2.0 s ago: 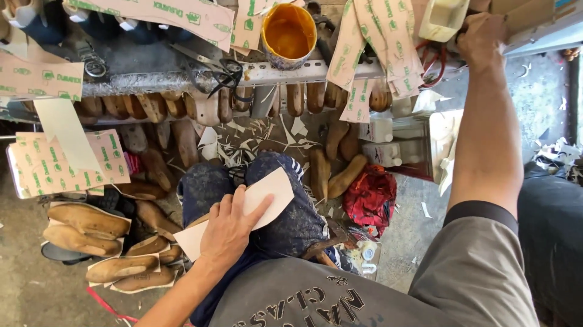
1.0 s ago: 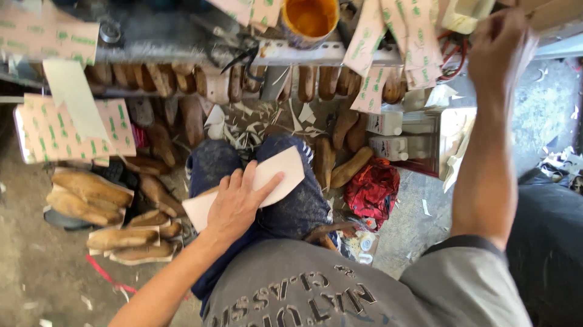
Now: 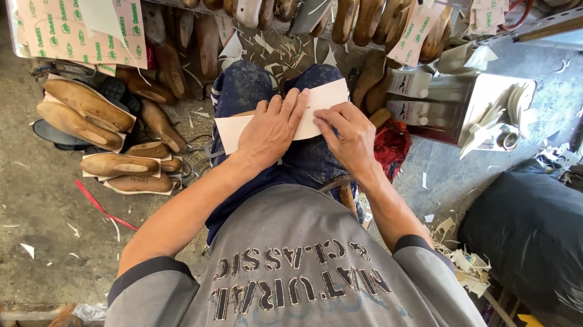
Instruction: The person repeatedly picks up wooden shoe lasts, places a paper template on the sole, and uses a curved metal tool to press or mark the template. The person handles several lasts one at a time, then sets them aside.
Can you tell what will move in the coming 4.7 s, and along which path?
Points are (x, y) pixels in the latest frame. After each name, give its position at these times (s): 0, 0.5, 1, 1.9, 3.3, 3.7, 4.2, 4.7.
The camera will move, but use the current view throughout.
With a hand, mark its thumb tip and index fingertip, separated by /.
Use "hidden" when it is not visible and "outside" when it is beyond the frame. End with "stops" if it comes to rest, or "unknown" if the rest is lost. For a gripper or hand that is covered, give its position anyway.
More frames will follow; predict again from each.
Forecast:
curved metal hammer with wooden handle: (344, 189) (344, 189) (344, 189) (344, 189) (362, 180) (361, 114) (364, 115) (355, 104)
left hand: (289, 121)/(306, 92) (288, 121)/(307, 92) (288, 118)/(308, 90) (288, 120)/(306, 93) (290, 120)/(321, 104) (290, 120)/(320, 104) (292, 120)/(324, 105) (294, 124)/(324, 110)
right hand: (317, 116)/(317, 113) (342, 106)/(342, 100) outside (315, 114)/(318, 117) (353, 192)/(356, 191) (353, 131)/(352, 124) (349, 129)/(346, 125) (332, 116)/(334, 114)

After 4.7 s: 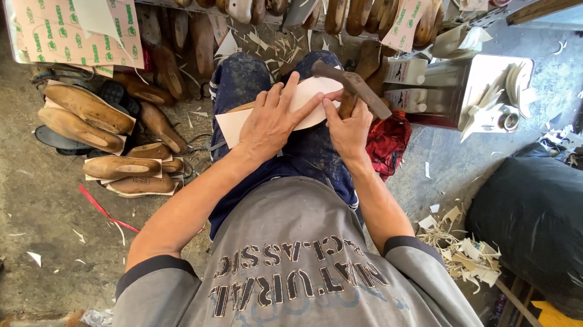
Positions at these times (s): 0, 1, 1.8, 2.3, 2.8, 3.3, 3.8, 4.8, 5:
wooden shoe last with white sole template: (280, 111) (281, 105) (293, 114) (285, 109) (282, 109) (285, 110) (276, 107) (139, 200) (139, 190)
curved metal hammer with wooden handle: (351, 89) (346, 81) (286, 98) (271, 94) (299, 98) (294, 119) (314, 129) (350, 155) (357, 166)
left hand: (291, 110)/(320, 92) (315, 144)/(316, 88) (223, 130)/(177, 100) (244, 124)/(242, 106) (240, 124)/(242, 108) (232, 125)/(242, 110) (227, 125)/(211, 106) (116, 204)/(134, 196) (114, 193)/(136, 198)
right hand: (328, 99)/(330, 96) (313, 102)/(329, 90) (267, 124)/(276, 114) (261, 124)/(262, 109) (279, 120)/(280, 113) (272, 133)/(275, 124) (302, 144)/(300, 143) (342, 169)/(342, 169) (347, 179)/(346, 182)

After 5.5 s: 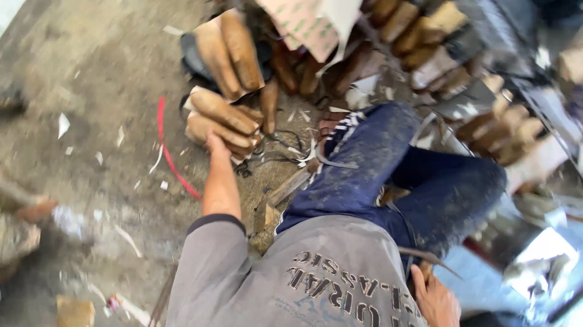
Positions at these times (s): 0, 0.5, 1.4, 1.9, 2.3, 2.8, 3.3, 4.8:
pink sole template with green print: hidden hidden outside outside (522, 189) (438, 199) (424, 188) (406, 164)
left hand: (211, 126)/(213, 139) (221, 136)/(202, 141) (393, 158)/(385, 123) (400, 157)/(391, 122) (482, 206)/(463, 146) (445, 175)/(472, 171) (416, 159)/(455, 164) (413, 167)/(424, 149)
right hand: (415, 267)/(418, 284) (495, 261)/(488, 251) outside outside (491, 258)/(518, 247) (457, 252)/(468, 246) (466, 254)/(471, 253) (457, 236)/(487, 219)

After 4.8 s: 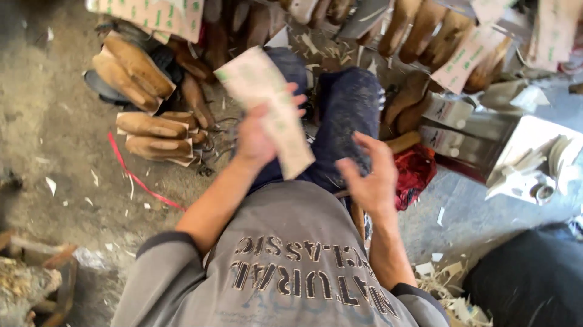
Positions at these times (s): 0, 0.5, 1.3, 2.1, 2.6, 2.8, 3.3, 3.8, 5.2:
pink sole template with green print: (269, 109) (336, 91) (319, 80) (313, 79) (312, 79) (310, 80) (318, 86) (323, 100) (295, 106)
wooden shoe last marked 39: hidden (260, 34) (260, 34) (260, 34) (260, 34) (260, 34) (260, 34) (261, 33) (388, 145)
left hand: (265, 110)/(284, 86) (258, 95)/(251, 79) (250, 73)/(250, 71) (240, 139)/(241, 138) (251, 113)/(251, 111) (248, 106)/(249, 105) (254, 55)/(242, 46) (261, 44)/(260, 53) (307, 106)/(305, 97)
right hand: (340, 162)/(360, 133) (343, 134)/(356, 105) (329, 110)/(341, 85) (323, 112)/(334, 87) (322, 113)/(332, 87) (320, 110)/(330, 86) (326, 112)/(338, 89) (332, 123)/(346, 99) (385, 198)/(363, 157)

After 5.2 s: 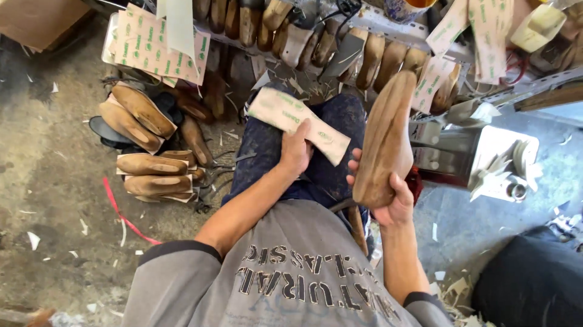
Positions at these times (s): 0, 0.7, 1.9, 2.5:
pink sole template with green print: (298, 124) (299, 123) (285, 132) (290, 126)
wooden shoe last marked 39: (385, 141) (331, 131) (288, 125) (293, 125)
left hand: (310, 122)/(306, 116) (315, 152)/(326, 105) (268, 99)/(296, 88) (280, 105)/(305, 88)
right hand: (393, 178)/(367, 151) (331, 179)/(357, 142) (357, 170)/(346, 145) (354, 183)/(342, 152)

